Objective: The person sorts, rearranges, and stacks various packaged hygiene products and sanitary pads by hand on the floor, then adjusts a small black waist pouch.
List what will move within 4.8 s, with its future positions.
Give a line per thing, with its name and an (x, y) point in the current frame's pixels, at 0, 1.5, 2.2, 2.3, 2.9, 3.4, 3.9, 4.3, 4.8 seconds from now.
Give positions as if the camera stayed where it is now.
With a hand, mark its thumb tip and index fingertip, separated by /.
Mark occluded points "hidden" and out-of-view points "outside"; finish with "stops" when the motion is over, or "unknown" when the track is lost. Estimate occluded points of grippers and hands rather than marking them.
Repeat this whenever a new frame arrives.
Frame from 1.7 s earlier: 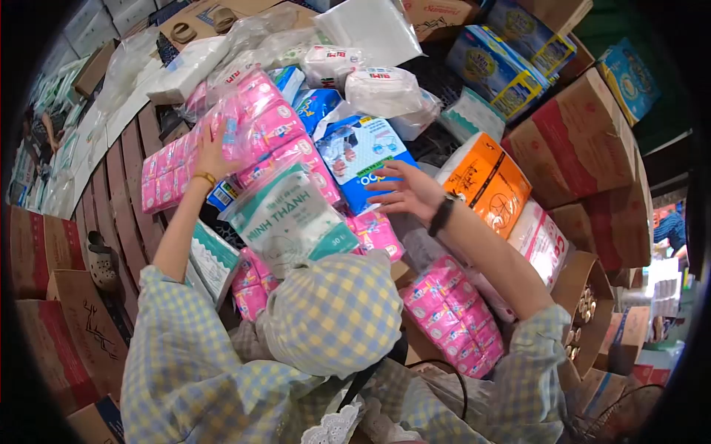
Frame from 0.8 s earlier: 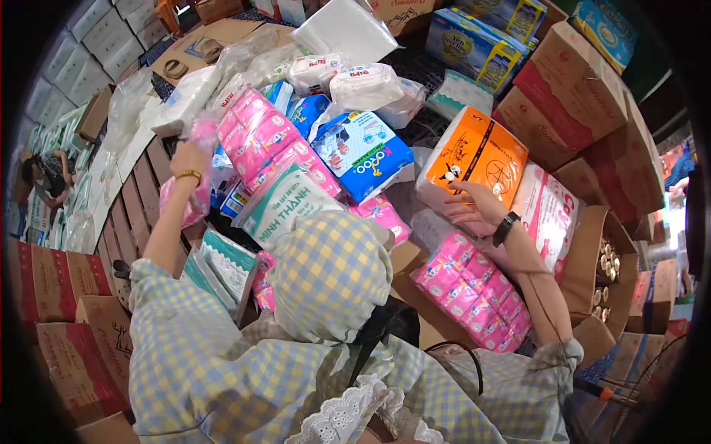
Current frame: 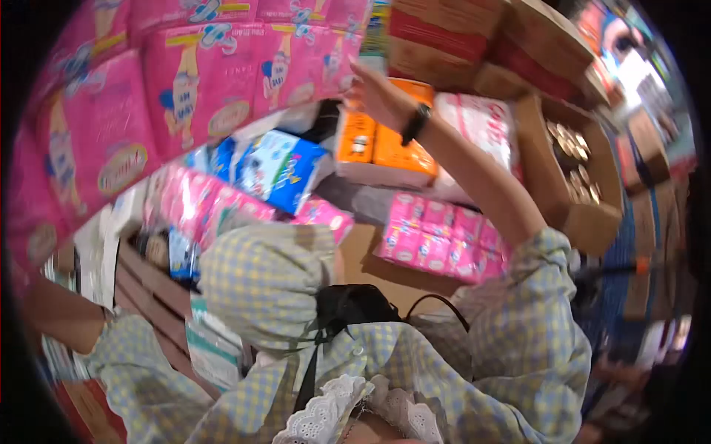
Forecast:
long pink sanitary pad multipack: hidden (468, 241) (466, 244) (466, 242) (423, 211) (437, 231) stops
white and teal Minh Thanh pack: (231, 222) (231, 222) (231, 222) (231, 222) (231, 222) (231, 222) (255, 254) (323, 152) (370, 91)

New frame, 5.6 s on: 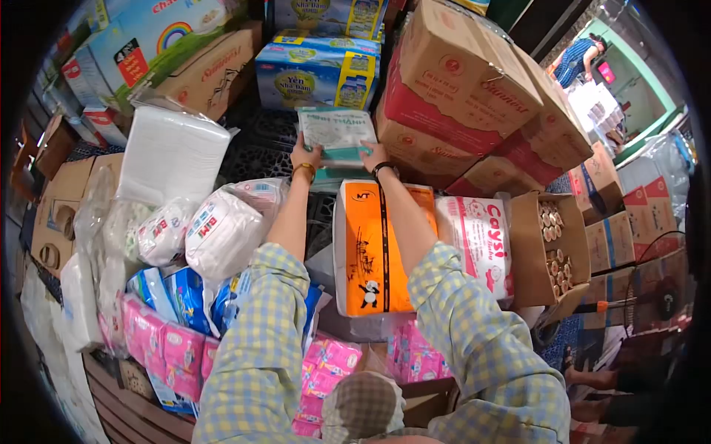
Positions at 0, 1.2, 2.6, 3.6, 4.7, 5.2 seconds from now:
white and teal Minh Thanh pack: (337, 135) (334, 150) stops
long pink sanitary pad multipack: (169, 351) (169, 351) (227, 396) (272, 399) (279, 408) (282, 404)
left hand: (320, 149)/(303, 134) (212, 352)/(198, 337) (230, 427)/(226, 407) (291, 412)/(298, 398) (290, 408)/(297, 400) (299, 411)/(307, 400)
right hand: (357, 154)/(361, 140) (279, 261)/(265, 239) (250, 387)/(256, 344) (311, 384)/(315, 335) (309, 395)/(332, 354) (304, 344)/(298, 311)

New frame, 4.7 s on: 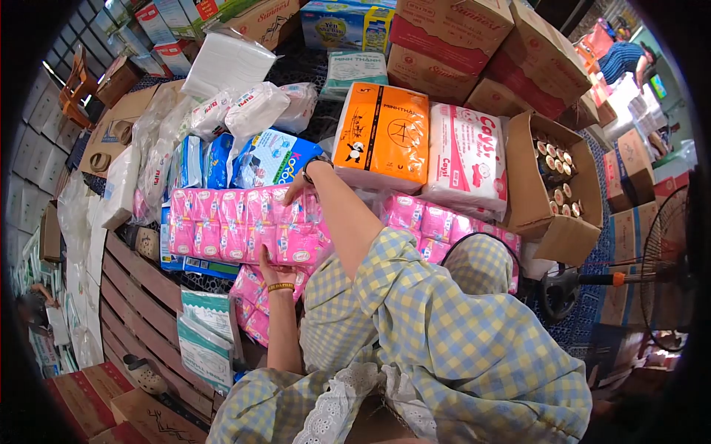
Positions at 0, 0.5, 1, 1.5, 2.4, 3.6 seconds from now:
long pink sanitary pad multipack: (249, 225) (254, 227) (259, 241) stops
black smartphone: hidden hidden hidden hidden (405, 350) (434, 300)
left hand: (261, 245)/(271, 242) (268, 247)/(280, 244) (396, 313)/(399, 309) (433, 337)/(422, 335) (405, 346)/(408, 337) (411, 289)/(413, 258)
right hand: (275, 205)/(312, 194) (290, 177)/(296, 159) (458, 310)/(455, 308) (444, 354)/(442, 342) (432, 384)/(426, 372) (455, 324)/(444, 306)

